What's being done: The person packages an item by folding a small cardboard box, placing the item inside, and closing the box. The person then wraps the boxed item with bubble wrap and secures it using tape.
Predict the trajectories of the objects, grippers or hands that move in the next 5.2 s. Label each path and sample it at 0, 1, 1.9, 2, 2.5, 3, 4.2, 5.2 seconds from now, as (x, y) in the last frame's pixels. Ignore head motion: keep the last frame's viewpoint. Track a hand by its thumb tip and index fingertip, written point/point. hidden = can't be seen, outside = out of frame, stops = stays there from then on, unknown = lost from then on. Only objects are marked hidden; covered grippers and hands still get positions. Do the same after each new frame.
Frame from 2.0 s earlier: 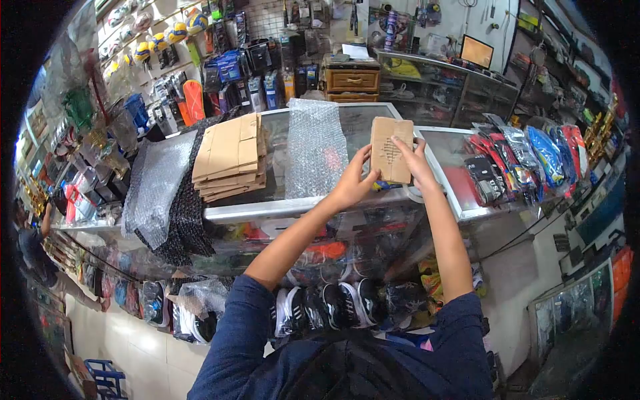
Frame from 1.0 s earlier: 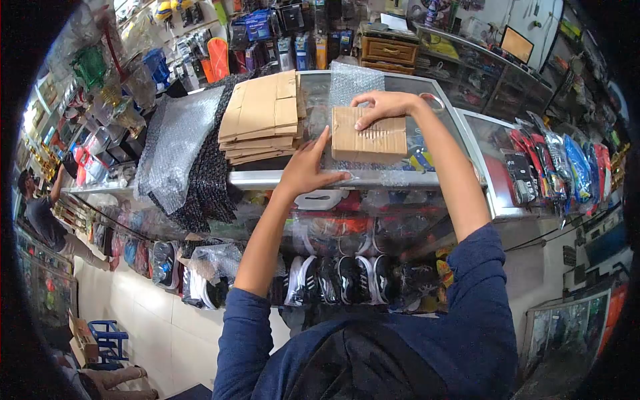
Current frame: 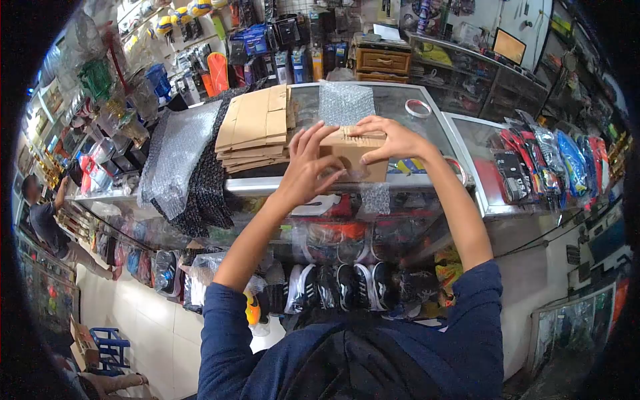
small cardboard box: (354, 156) (350, 144) (350, 143) (351, 145) (354, 149) (363, 141) stops
left hand: (341, 172)/(337, 162) (342, 131)/(339, 132) (342, 131)/(338, 134) (342, 130)/(337, 134) (338, 105)/(332, 100) (354, 162)/(355, 115) stops
right hand: (364, 163)/(352, 134) (376, 149)/(383, 145) (363, 161)/(371, 135) (364, 158)/(371, 134) (369, 134)/(373, 138) (370, 112)/(371, 136) (367, 118)/(381, 116) (371, 165)/(364, 132)

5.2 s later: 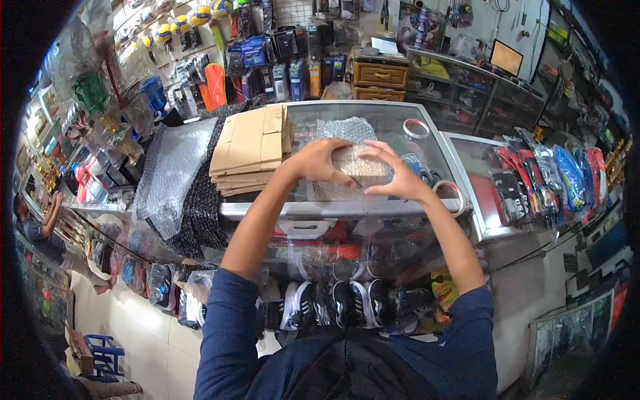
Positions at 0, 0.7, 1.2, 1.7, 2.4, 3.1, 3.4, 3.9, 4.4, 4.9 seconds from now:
small cardboard box: (358, 166) (355, 170) (361, 180) (360, 170) (366, 159) (388, 156) (384, 143) (368, 191) (370, 195) (362, 197)
clear bubble wrap sheet: (352, 158) (352, 168) (359, 178) (360, 172) (366, 159) (388, 156) (384, 140) (368, 189) (370, 193) (362, 197)
left hand: (348, 187)/(349, 144) (332, 154)/(318, 161) (343, 156)/(323, 124) (353, 174)/(348, 149) (347, 174)/(347, 185) (382, 169)/(377, 156) (361, 179)/(351, 118) (353, 210)/(373, 172) (369, 180)/(364, 173) (361, 178)/(361, 164)
right hand: (368, 194)/(362, 159) (377, 150)/(374, 145) (378, 182)/(375, 153) (368, 188)/(359, 148) (372, 145)/(384, 153) (405, 158)/(403, 153) (416, 163)/(429, 144) (387, 190)/(385, 171) (382, 181)/(385, 177) (359, 184)/(360, 176)

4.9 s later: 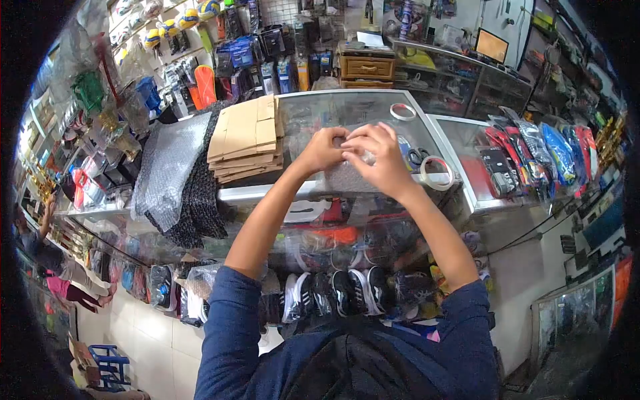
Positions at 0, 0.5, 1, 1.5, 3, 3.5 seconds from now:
small cardboard box: (354, 170) (361, 165) (357, 168) (359, 168) (361, 168) (378, 137)
clear bubble wrap sheet: (354, 170) (361, 165) (357, 166) (359, 165) (361, 167) (378, 137)
left hand: (352, 154)/(351, 142) (350, 157)/(354, 142) (353, 153)/(354, 144) (354, 148)/(355, 139) (352, 140)/(355, 133) (345, 134)/(326, 114)
right hand: (349, 155)/(350, 147) (328, 165)/(328, 161) (339, 138)/(341, 135) (366, 140)/(363, 129) (368, 175)/(363, 148) (387, 135)/(396, 130)

